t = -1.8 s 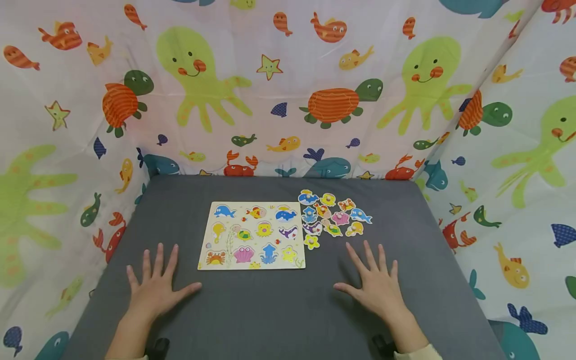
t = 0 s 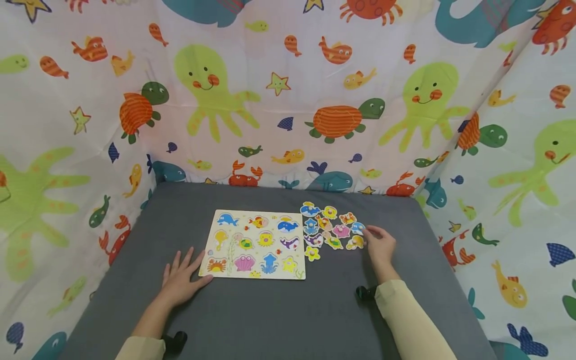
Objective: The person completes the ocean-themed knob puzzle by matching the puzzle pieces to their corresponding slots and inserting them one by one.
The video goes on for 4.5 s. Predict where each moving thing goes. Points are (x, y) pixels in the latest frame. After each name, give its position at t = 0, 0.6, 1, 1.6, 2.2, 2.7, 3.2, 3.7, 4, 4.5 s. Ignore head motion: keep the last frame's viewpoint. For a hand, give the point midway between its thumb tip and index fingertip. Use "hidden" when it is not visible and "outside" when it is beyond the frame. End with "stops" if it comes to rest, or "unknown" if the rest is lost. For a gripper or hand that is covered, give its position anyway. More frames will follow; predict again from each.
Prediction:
light blue dolphin puzzle piece: (358, 228) (358, 228) (357, 228) (354, 226) (331, 222) (311, 221) (296, 218) (281, 218) (275, 217) (266, 214)
right hand: (366, 227) (363, 224) (361, 225) (357, 223) (333, 219) (314, 219) (298, 216) (284, 216) (278, 215) (269, 212)

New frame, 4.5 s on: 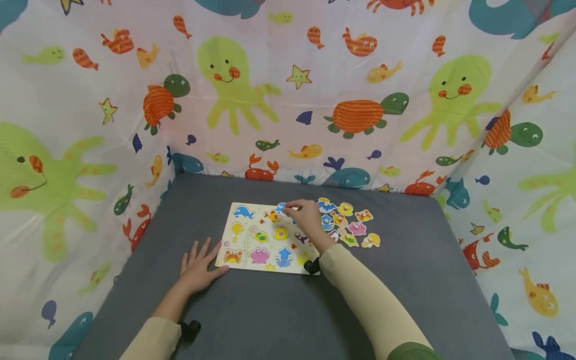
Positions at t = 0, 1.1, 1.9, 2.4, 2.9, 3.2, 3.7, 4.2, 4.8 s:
light blue dolphin puzzle piece: (283, 209) (255, 207) (243, 210) stops
right hand: (285, 208) (258, 205) (246, 207) (244, 209) (243, 209) (244, 207) (245, 209) (252, 209) (275, 210)

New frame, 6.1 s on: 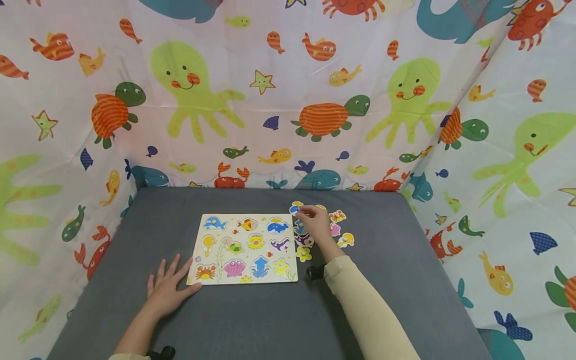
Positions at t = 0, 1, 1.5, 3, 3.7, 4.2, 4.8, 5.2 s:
orange and yellow fish puzzle piece: hidden (313, 222) (313, 220) (287, 216) (267, 217) (255, 218) (248, 223) (246, 224)
right hand: (301, 210) (315, 218) (314, 218) (290, 214) (270, 215) (261, 216) (253, 219) (250, 219)

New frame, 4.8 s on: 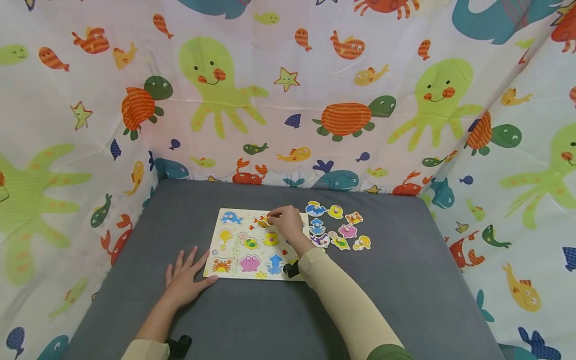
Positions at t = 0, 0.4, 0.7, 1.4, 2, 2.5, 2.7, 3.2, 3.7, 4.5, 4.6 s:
right hand: (270, 216) (267, 216) (265, 217) (263, 219) (264, 220) (269, 215) (274, 213) (287, 208) (305, 204) (317, 205) (317, 205)

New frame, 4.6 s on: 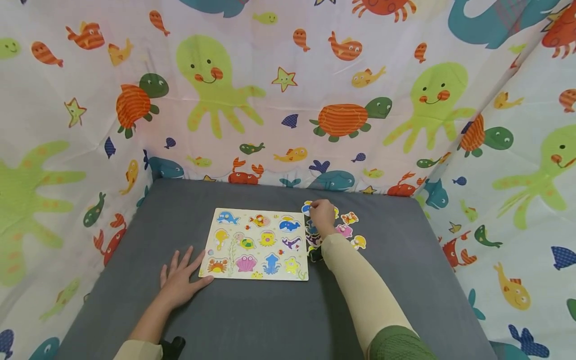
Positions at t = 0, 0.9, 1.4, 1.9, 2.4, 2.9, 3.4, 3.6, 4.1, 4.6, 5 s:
dark blue whale puzzle piece: (309, 209) (305, 211) (297, 214) (290, 221) stops
right hand: (313, 205) (307, 207) (300, 211) (294, 216) (290, 220) (289, 222) (290, 220) (293, 217) (306, 213) (328, 210) (347, 217)

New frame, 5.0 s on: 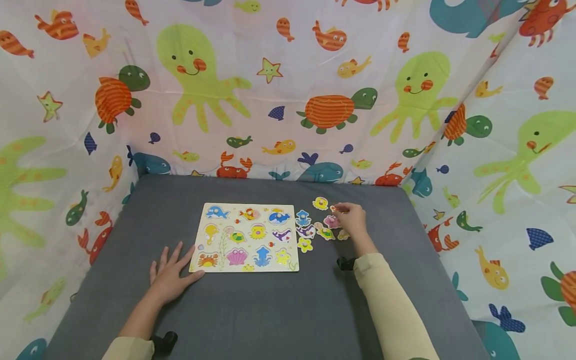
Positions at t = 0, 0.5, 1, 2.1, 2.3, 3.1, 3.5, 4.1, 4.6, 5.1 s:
yellow seahorse puzzle piece: (344, 235) (344, 235) (345, 233) (330, 225) (322, 225) (294, 221) (279, 220) (257, 222) (240, 224) (224, 229)
right hand: (336, 209) (347, 220) (345, 228) (332, 222) (323, 222) (295, 220) (279, 218) (257, 220) (242, 222) (226, 228)

